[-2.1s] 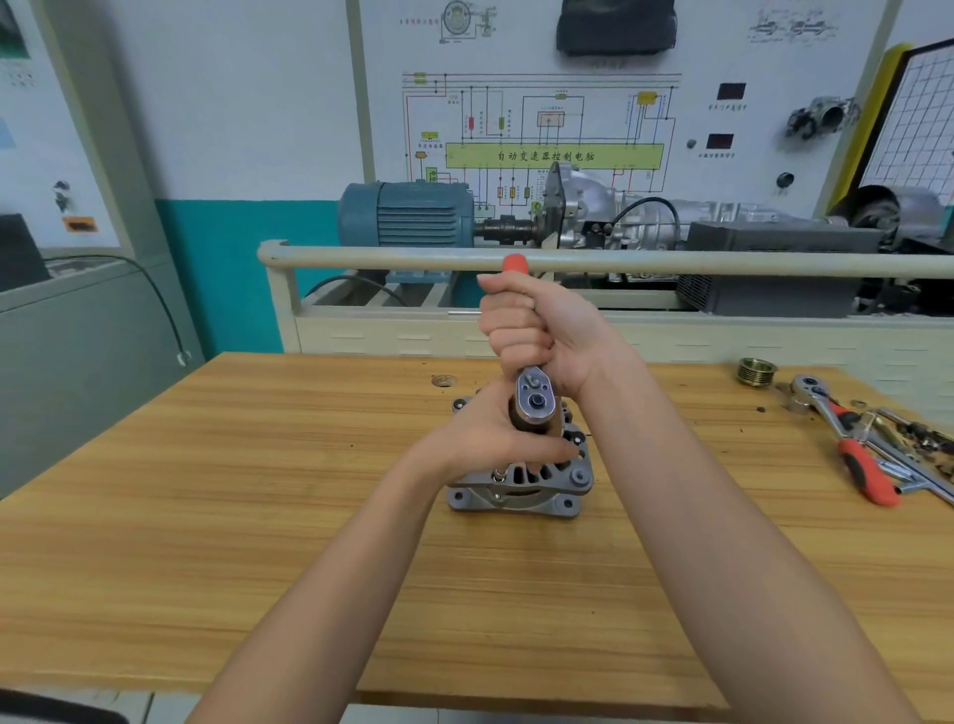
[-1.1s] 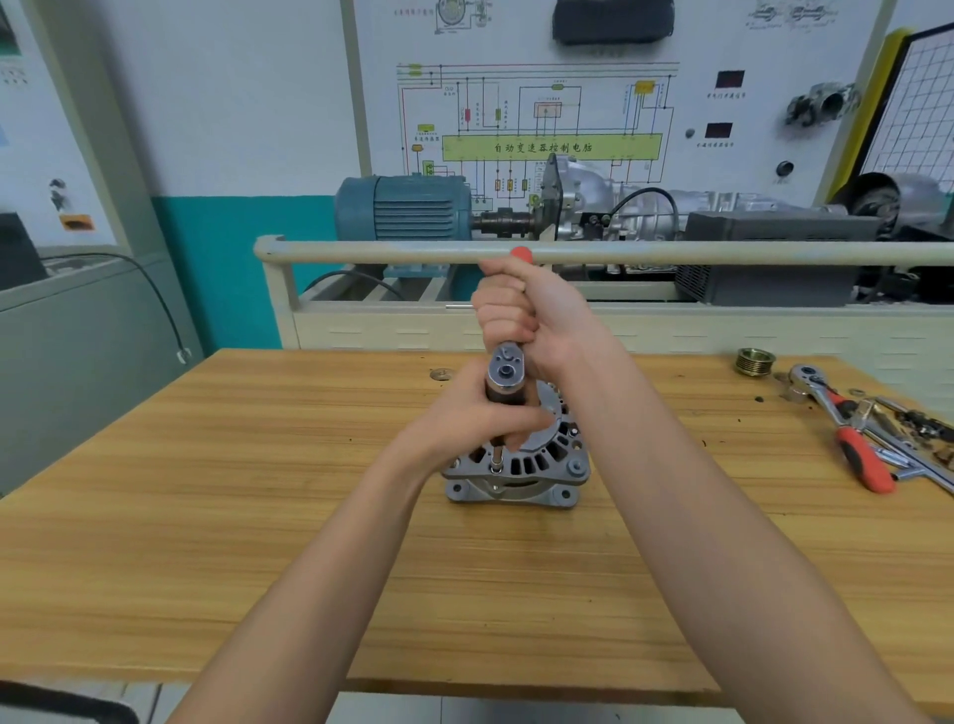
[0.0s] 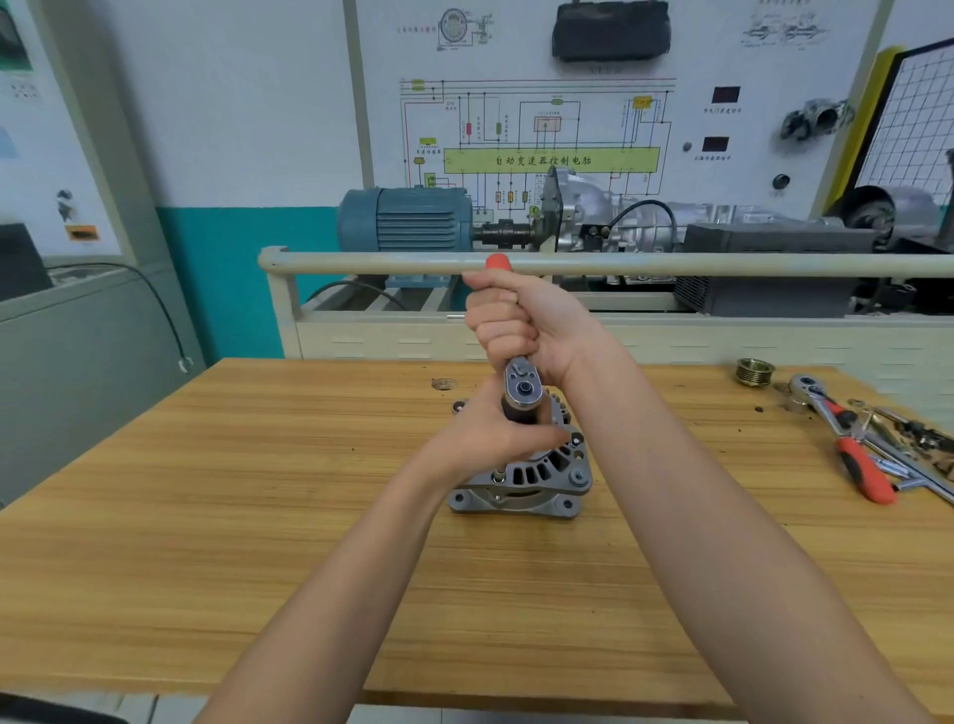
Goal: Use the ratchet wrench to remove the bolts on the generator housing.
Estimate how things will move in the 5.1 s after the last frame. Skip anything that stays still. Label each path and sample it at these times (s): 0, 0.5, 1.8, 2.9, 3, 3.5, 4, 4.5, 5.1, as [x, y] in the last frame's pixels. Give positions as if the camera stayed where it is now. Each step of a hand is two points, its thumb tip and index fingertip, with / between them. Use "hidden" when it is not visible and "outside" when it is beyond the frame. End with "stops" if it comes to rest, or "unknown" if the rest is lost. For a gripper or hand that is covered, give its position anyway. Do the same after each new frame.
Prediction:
red-handled ratchet wrench with socket extension: [520, 366] [520, 369] [494, 349] [496, 342] [501, 349] [511, 352] [525, 350] [513, 351] [523, 357]
left hand: [557, 433]/[522, 445] [558, 440]/[529, 451] [523, 387]/[503, 395] [518, 378]/[503, 390] [529, 392]/[512, 400] [538, 400]/[518, 402] [550, 398]/[527, 402] [538, 393]/[517, 397] [560, 414]/[528, 419]
right hand: [465, 278]/[519, 300] [472, 278]/[526, 303] [507, 263]/[536, 291] [540, 264]/[556, 295] [526, 266]/[551, 297] [524, 271]/[556, 299] [526, 269]/[561, 297] [531, 269]/[560, 300] [516, 271]/[556, 299]

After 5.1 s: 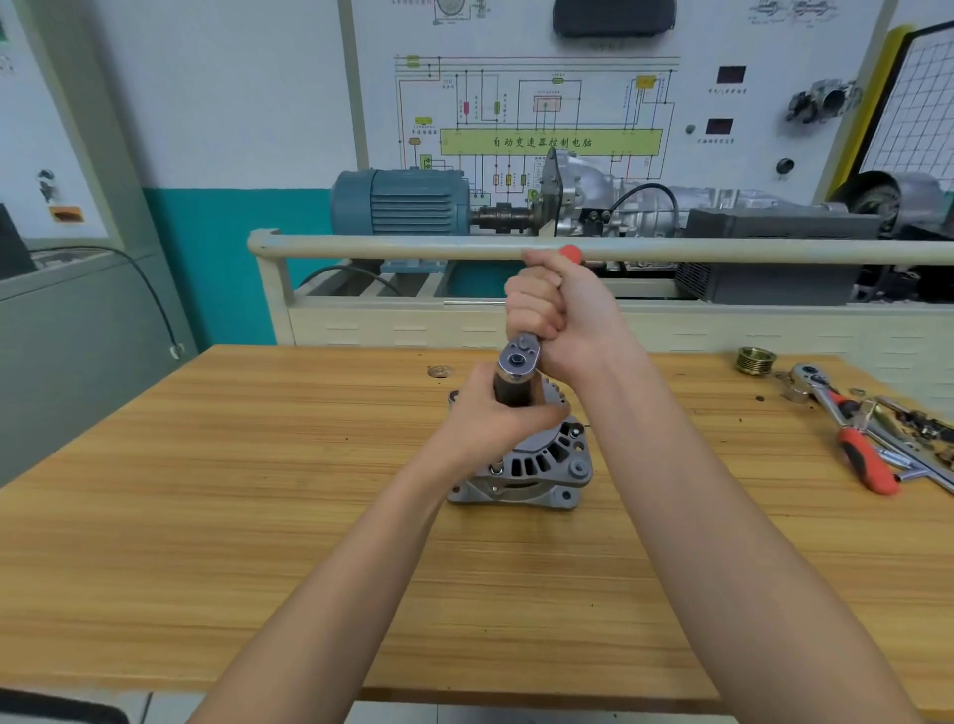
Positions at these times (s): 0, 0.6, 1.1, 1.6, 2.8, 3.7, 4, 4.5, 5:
red-handled ratchet wrench with socket extension: [523, 345] [541, 353] [536, 348] [528, 351] [510, 329] [519, 348] [528, 345] [523, 345] [526, 352]
left hand: [562, 405]/[529, 411] [582, 427]/[534, 434] [571, 415]/[536, 426] [572, 422]/[528, 435] [545, 377]/[516, 388] [564, 413]/[524, 421] [567, 407]/[535, 412] [558, 403]/[530, 410] [565, 411]/[534, 425]
right hand: [517, 253]/[559, 284] [499, 254]/[552, 284] [494, 254]/[545, 284] [483, 255]/[535, 284] [530, 245]/[560, 274] [470, 255]/[524, 280] [507, 253]/[558, 279] [514, 249]/[557, 280] [496, 252]/[547, 281]

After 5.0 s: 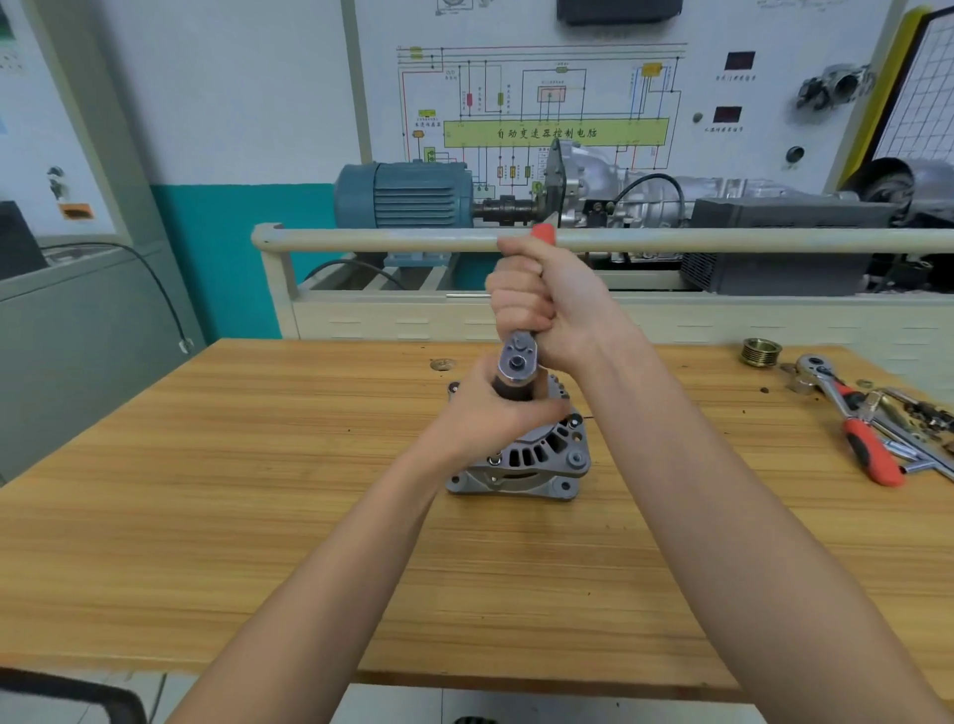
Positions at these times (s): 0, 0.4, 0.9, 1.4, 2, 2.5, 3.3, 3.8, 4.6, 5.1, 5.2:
red-handled ratchet wrench with socket extension: [520, 342] [505, 326] [497, 325] [522, 336] [531, 353] [527, 354] [514, 334] [510, 339] [498, 321] [509, 318] [515, 327]
left hand: [560, 401]/[528, 415] [536, 371]/[517, 379] [527, 371]/[512, 372] [550, 389]/[528, 394] [574, 431]/[530, 437] [575, 432]/[540, 432] [549, 386]/[523, 394] [551, 398]/[521, 407] [528, 363]/[504, 368] [536, 365]/[516, 368] [549, 377]/[524, 383]
right hand: [490, 243]/[540, 270] [521, 236]/[552, 266] [535, 235]/[556, 270] [515, 240]/[557, 271] [488, 245]/[541, 278] [475, 250]/[530, 280] [516, 238]/[553, 271] [488, 238]/[533, 266] [519, 231]/[547, 263] [534, 234]/[561, 266] [525, 235]/[558, 267]

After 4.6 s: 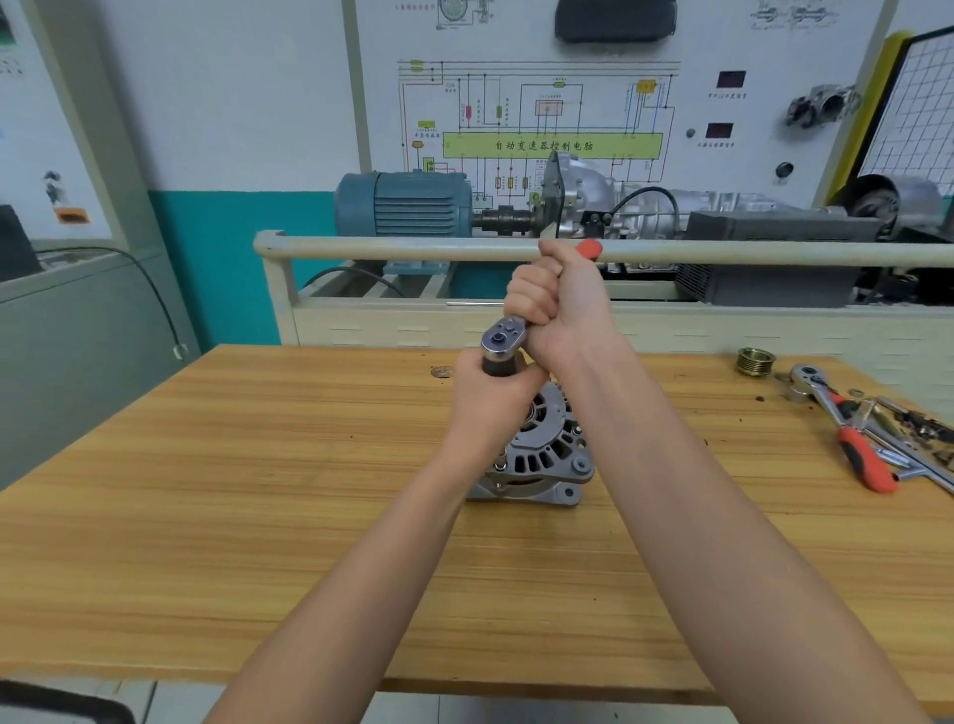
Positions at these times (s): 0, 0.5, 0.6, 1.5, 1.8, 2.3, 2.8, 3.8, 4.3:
left hand: [536, 370]/[515, 375] [544, 372]/[526, 375] [557, 384]/[534, 390] [540, 379]/[521, 384] [553, 382]/[527, 389] [532, 383]/[514, 385] [526, 368]/[515, 371] [539, 374]/[522, 378] [535, 369]/[519, 371]
right hand: [529, 242]/[557, 273] [543, 245]/[571, 276] [534, 245]/[568, 276] [531, 242]/[560, 271] [492, 242]/[530, 269] [494, 239]/[533, 268] [518, 238]/[544, 266] [532, 239]/[562, 270] [532, 240]/[552, 263]

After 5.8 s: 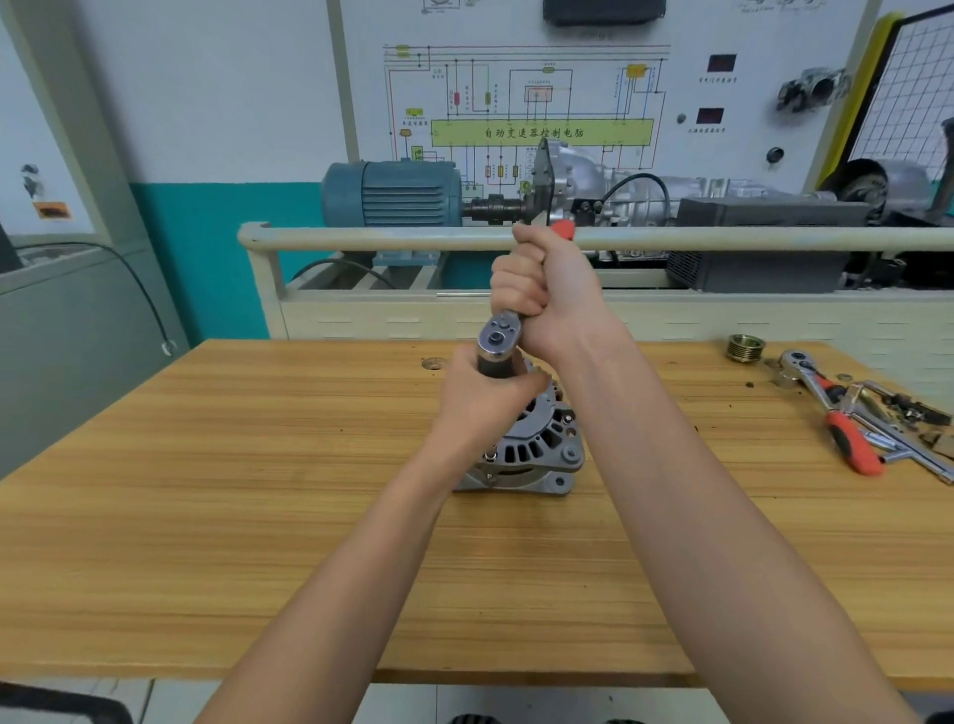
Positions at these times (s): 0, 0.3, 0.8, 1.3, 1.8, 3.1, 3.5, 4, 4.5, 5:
right hand: [505, 229]/[544, 260] [500, 226]/[532, 255] [513, 226]/[547, 257] [526, 225]/[555, 256] [519, 229]/[547, 258] [505, 230]/[534, 258] [477, 233]/[522, 259] [479, 232]/[523, 261] [507, 230]/[545, 259] [514, 229]/[547, 257]

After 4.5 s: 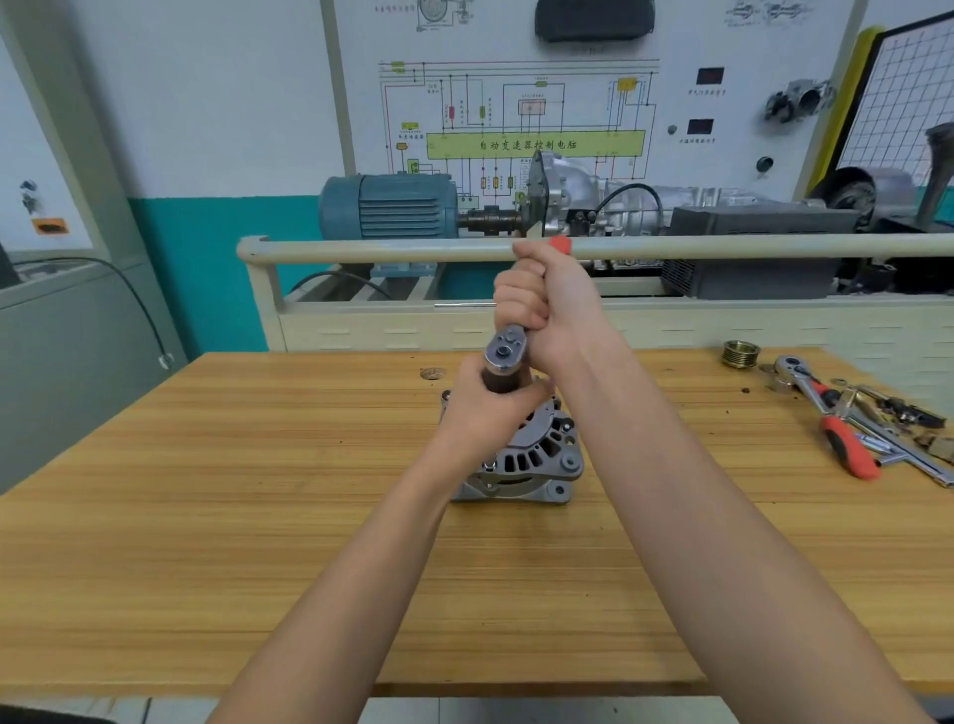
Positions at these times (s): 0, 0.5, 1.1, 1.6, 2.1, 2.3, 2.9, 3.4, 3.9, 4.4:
red-handled ratchet wrench with socket extension: [510, 337] [506, 329] [510, 329] [496, 334] [502, 336] [487, 322] [493, 327] [501, 331] [514, 327] [508, 333]
left hand: [545, 381]/[516, 391] [535, 382]/[515, 384] [552, 389]/[522, 393] [548, 400]/[516, 408] [552, 414]/[516, 419] [517, 371]/[500, 378] [525, 375]/[508, 381] [530, 379]/[512, 386] [546, 387]/[521, 392] [553, 402]/[520, 409]
right hand: [503, 243]/[541, 271] [511, 241]/[543, 269] [517, 242]/[551, 270] [485, 245]/[529, 269] [478, 245]/[523, 270] [500, 236]/[528, 262] [509, 237]/[540, 266] [501, 237]/[537, 266] [520, 239]/[557, 268] [503, 243]/[545, 271]

